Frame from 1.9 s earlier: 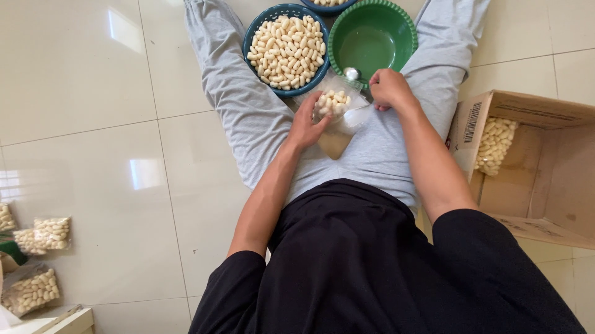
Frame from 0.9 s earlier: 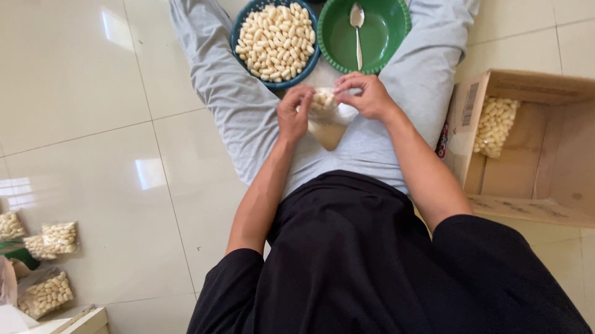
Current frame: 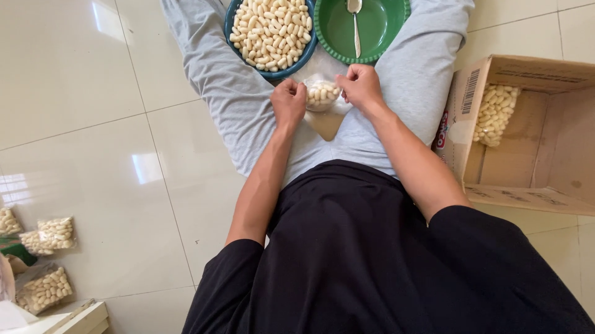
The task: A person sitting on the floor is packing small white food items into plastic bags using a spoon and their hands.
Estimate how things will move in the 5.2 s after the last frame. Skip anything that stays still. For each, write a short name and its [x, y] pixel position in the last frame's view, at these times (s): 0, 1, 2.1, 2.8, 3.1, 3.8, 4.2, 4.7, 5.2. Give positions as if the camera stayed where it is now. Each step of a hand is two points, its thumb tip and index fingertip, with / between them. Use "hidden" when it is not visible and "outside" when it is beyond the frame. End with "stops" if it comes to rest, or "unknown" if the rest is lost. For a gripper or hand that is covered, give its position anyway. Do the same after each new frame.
filled plastic bag of white snacks: [322, 94] [322, 93] [369, 120] [530, 180] [497, 179] [490, 178] [487, 168] [478, 166] [483, 165]
left hand: [301, 85]/[302, 95] [323, 121]/[315, 76] [376, 152]/[363, 111] [456, 215]/[484, 196] [459, 217]/[472, 199] [464, 221]/[471, 201] [463, 220]/[471, 201] [463, 219]/[470, 200] [461, 215]/[470, 198]
right hand: [337, 78]/[345, 86] [328, 102]/[324, 79] [368, 124]/[377, 103] [521, 158]/[523, 166] [483, 156]/[494, 162] [488, 151]/[507, 155] [473, 195]/[505, 160] [472, 195]/[498, 171] [482, 189]/[481, 170]

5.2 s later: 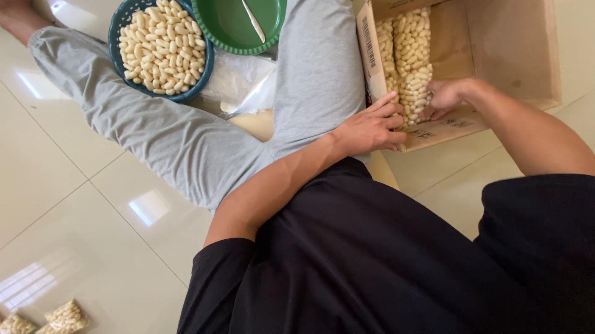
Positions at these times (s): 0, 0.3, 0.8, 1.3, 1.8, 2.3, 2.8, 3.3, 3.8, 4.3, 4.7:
left hand: [401, 153]/[404, 134] [399, 154]/[402, 133] [402, 156]/[404, 136] [398, 153]/[403, 134] [401, 149]/[405, 130] [398, 147]/[403, 126] [399, 145]/[402, 126] [397, 144]/[399, 124] [401, 145]/[407, 126] [359, 104]/[362, 100] [225, 96]/[220, 81]
right hand: [421, 118]/[417, 99] [418, 120]/[421, 103] [408, 100]/[449, 68] [416, 101]/[421, 77] [415, 104]/[422, 76] [407, 102]/[416, 74] [422, 95]/[425, 88] [444, 91]/[443, 89] [428, 72]/[428, 67] [368, 10]/[398, 45] [267, 48]/[262, 52]

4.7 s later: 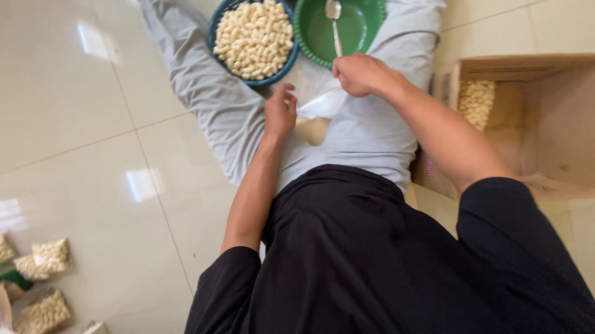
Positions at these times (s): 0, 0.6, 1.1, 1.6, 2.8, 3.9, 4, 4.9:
left hand: [291, 103]/[293, 89] [265, 84]/[264, 81] [270, 87]/[272, 87] [291, 92]/[289, 92] [276, 91]/[275, 92] [305, 106]/[294, 111] [312, 111]/[300, 116] [313, 117]/[306, 96]
right hand: [347, 74]/[339, 76] [331, 116]/[333, 116] [326, 111]/[328, 113] [336, 85]/[337, 85] [315, 130]/[319, 133] [307, 131]/[333, 83] [303, 131]/[327, 80] [311, 136]/[308, 109]

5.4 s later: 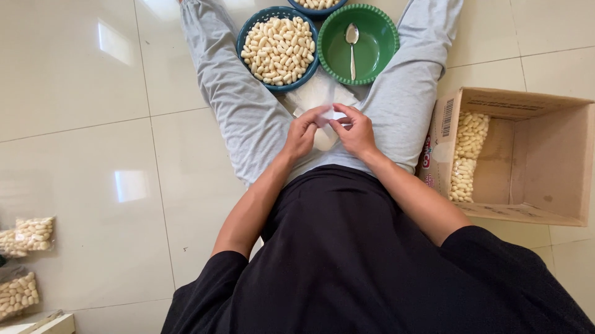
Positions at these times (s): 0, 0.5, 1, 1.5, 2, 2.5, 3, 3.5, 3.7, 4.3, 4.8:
empty clear plastic bag: [325, 102] [326, 118] [325, 99] [329, 103] [324, 100] [327, 86] [333, 90] [326, 85] [327, 83] [333, 80] [333, 80]
left hand: [314, 125]/[328, 118] [326, 122]/[326, 118] [309, 104]/[310, 102] [321, 116]/[324, 103] [325, 120]/[326, 109] [312, 102]/[311, 102] [327, 115]/[321, 98] [325, 116]/[323, 112] [326, 116]/[324, 114] [321, 113]/[321, 112] [317, 107]/[319, 109]
right hand: [331, 122]/[333, 105] [329, 120]/[326, 118] [343, 102]/[342, 102] [345, 105]/[340, 93] [334, 107]/[333, 105] [340, 102]/[341, 97] [330, 114]/[329, 106] [328, 114]/[326, 109] [330, 114]/[333, 110] [333, 110]/[333, 110] [333, 108]/[332, 108]

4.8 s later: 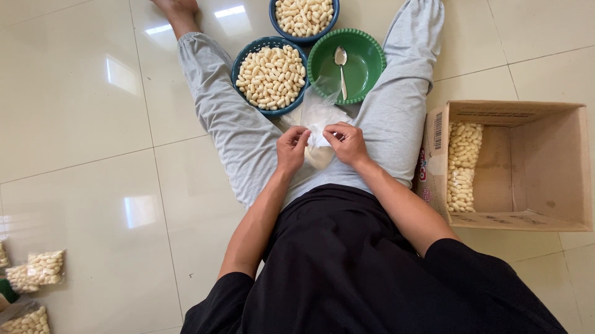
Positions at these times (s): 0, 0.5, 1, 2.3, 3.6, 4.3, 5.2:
empty clear plastic bag: [321, 106] [327, 109] [323, 113] [329, 108] [308, 116] [302, 125] [309, 115]
left hand: [308, 131]/[310, 133] [310, 132]/[311, 131] [309, 133]/[304, 131] [302, 129]/[305, 128] [324, 144]/[301, 110] [311, 136]/[301, 117] [312, 134]/[303, 113]
right hand: [323, 132]/[322, 133] [321, 133]/[320, 128] [322, 135]/[323, 134] [334, 125]/[333, 112] [320, 136]/[322, 130] [347, 88]/[351, 87] [349, 73]/[349, 75]

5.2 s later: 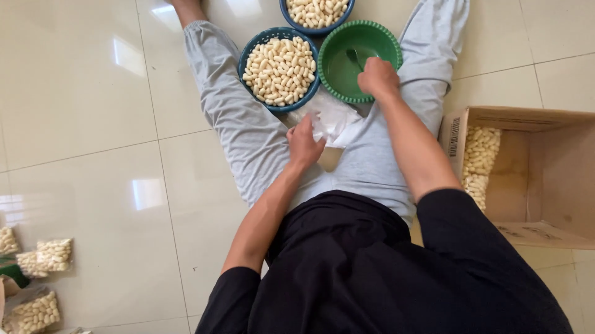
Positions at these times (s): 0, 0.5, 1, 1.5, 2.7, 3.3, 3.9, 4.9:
metal spoon: [358, 64] [394, 91] [350, 124] [354, 117] [349, 117] [339, 120] [332, 126] [329, 117]
empty clear plastic bag: [324, 119] [337, 112] [337, 124] [338, 123] [335, 123] [331, 124] [325, 114] [322, 112]
left hand: [326, 139]/[317, 117] [323, 133]/[318, 105] [339, 146]/[330, 111] [335, 138]/[328, 111] [334, 126]/[334, 127] [340, 150]/[326, 104] [316, 114]/[308, 97] [289, 102]/[295, 94]
right hand: [368, 76]/[368, 77] [435, 89]/[434, 97] [355, 116]/[353, 120] [357, 109]/[354, 118] [363, 108]/[360, 115] [358, 109]/[351, 115] [349, 124]/[343, 130] [350, 112]/[349, 123]

